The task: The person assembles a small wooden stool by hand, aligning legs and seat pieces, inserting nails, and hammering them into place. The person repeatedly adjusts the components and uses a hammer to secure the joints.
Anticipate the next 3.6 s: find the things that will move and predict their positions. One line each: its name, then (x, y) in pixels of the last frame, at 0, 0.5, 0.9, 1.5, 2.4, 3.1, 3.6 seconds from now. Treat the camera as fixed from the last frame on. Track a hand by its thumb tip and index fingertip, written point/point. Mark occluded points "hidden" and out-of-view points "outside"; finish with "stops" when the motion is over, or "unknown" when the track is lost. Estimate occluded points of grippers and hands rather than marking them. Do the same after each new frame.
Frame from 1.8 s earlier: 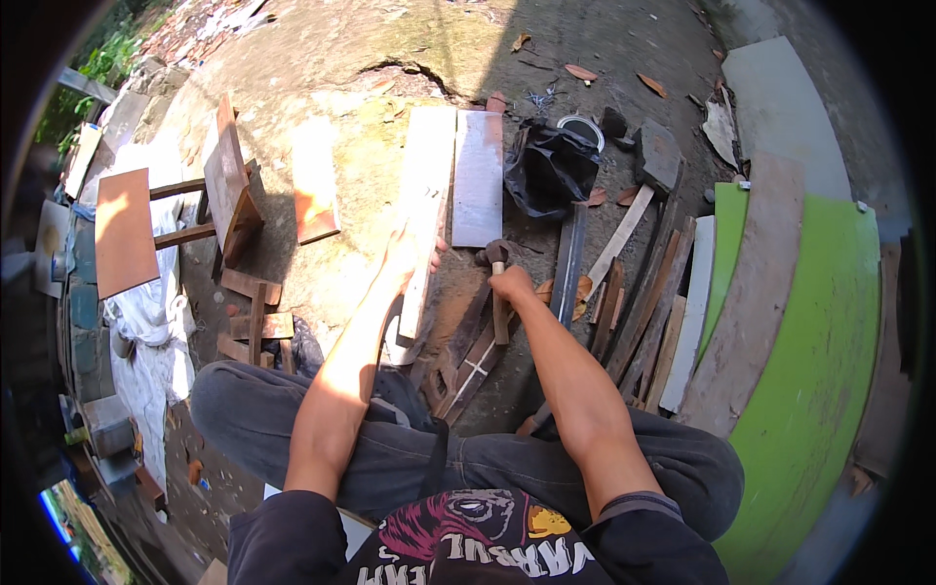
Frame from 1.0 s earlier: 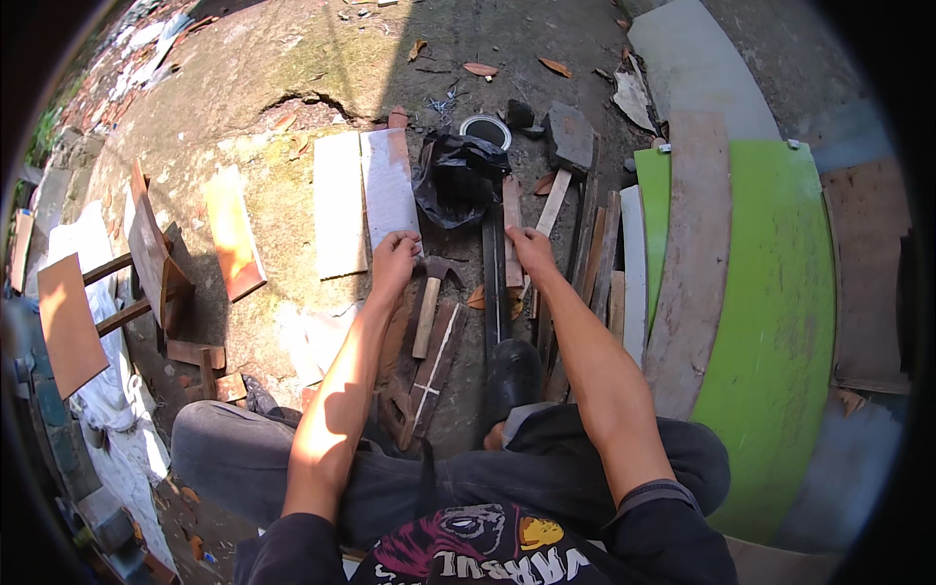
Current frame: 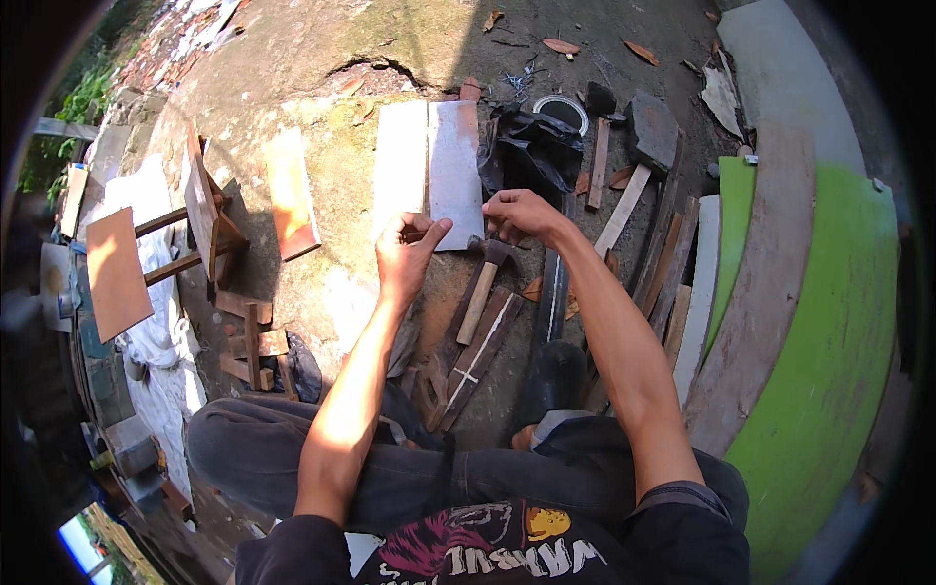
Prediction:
wooden stool leg frame: (252, 336) (252, 336) (252, 336) (252, 336) (256, 334) (249, 305) (277, 286)
left hand: (447, 224)/(432, 231) (390, 223)/(359, 248) (347, 249)/(315, 279) (320, 235)/(319, 235) (270, 323)/(257, 324) (257, 253)/(270, 263) (297, 216)/(317, 228)
right hand: (490, 211)/(494, 221) (403, 244)/(387, 225) (346, 286)/(327, 254) (314, 251)/(304, 232) (484, 258)/(485, 257) (453, 244)/(452, 248) (325, 223)/(330, 155)

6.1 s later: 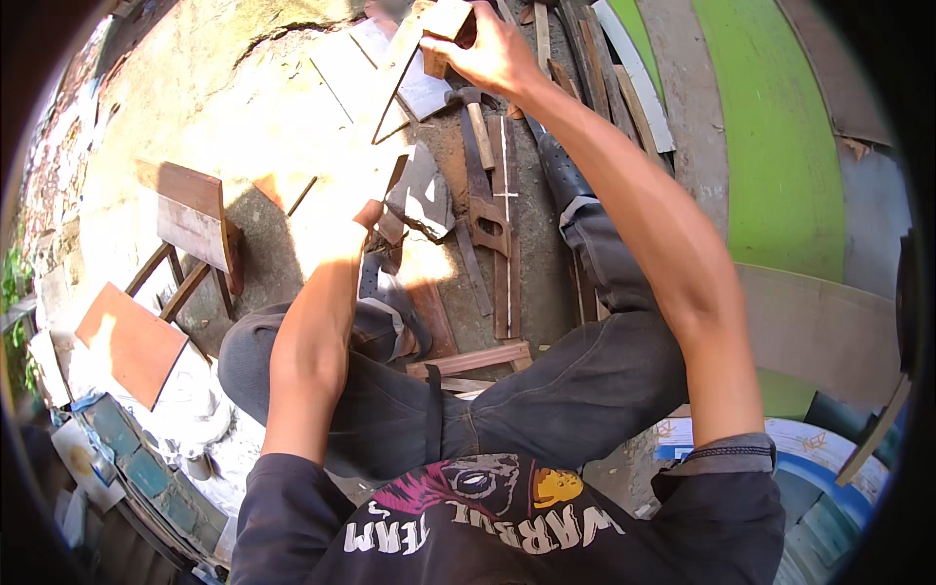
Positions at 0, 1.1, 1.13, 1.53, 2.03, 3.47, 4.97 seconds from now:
wooden stool leg frame: (398, 110) (363, 268) (355, 271) (340, 261) (298, 254) (285, 340) (333, 242)
wooden stool leg frame: (359, 348) (359, 348) (359, 348) (359, 348) (359, 348) (379, 276) (331, 169)
left hand: (382, 182)/(358, 194) (357, 249)/(366, 262) (352, 252)/(362, 265) (329, 245)/(344, 263) (280, 233)/(292, 247) (265, 327)/(286, 334) (325, 244)/(332, 245)
right hand: (427, 43)/(462, 15) (491, 249)/(508, 240) (487, 251)/(503, 242) (452, 242)/(464, 232) (388, 269)/(399, 260) (382, 253)/(402, 230) (332, 169)/(340, 140)

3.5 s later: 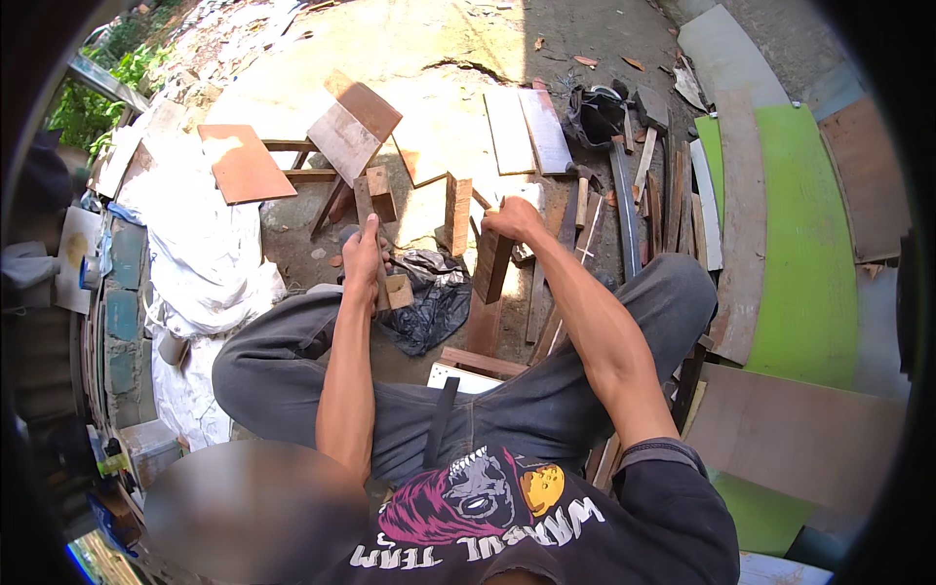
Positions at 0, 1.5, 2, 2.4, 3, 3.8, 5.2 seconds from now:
wooden stool leg frame: (377, 238) (438, 217) (448, 183) (439, 190) (441, 198) stops
wooden stool leg frame: (480, 234) (474, 159) (479, 157) (476, 170) (481, 188) (486, 196) (483, 197)
left hand: (373, 214)/(380, 236) (432, 215)/(435, 220) (459, 174)/(442, 160) (448, 179)/(434, 172) (440, 178)/(435, 173) (435, 186)/(434, 186) (453, 185)/(427, 184)
right hand: (486, 226)/(505, 222) (473, 161)/(487, 147) (484, 159)/(501, 135) (482, 187)/(499, 164) (485, 213)/(507, 187) (484, 219)/(505, 191) (541, 309)/(558, 307)

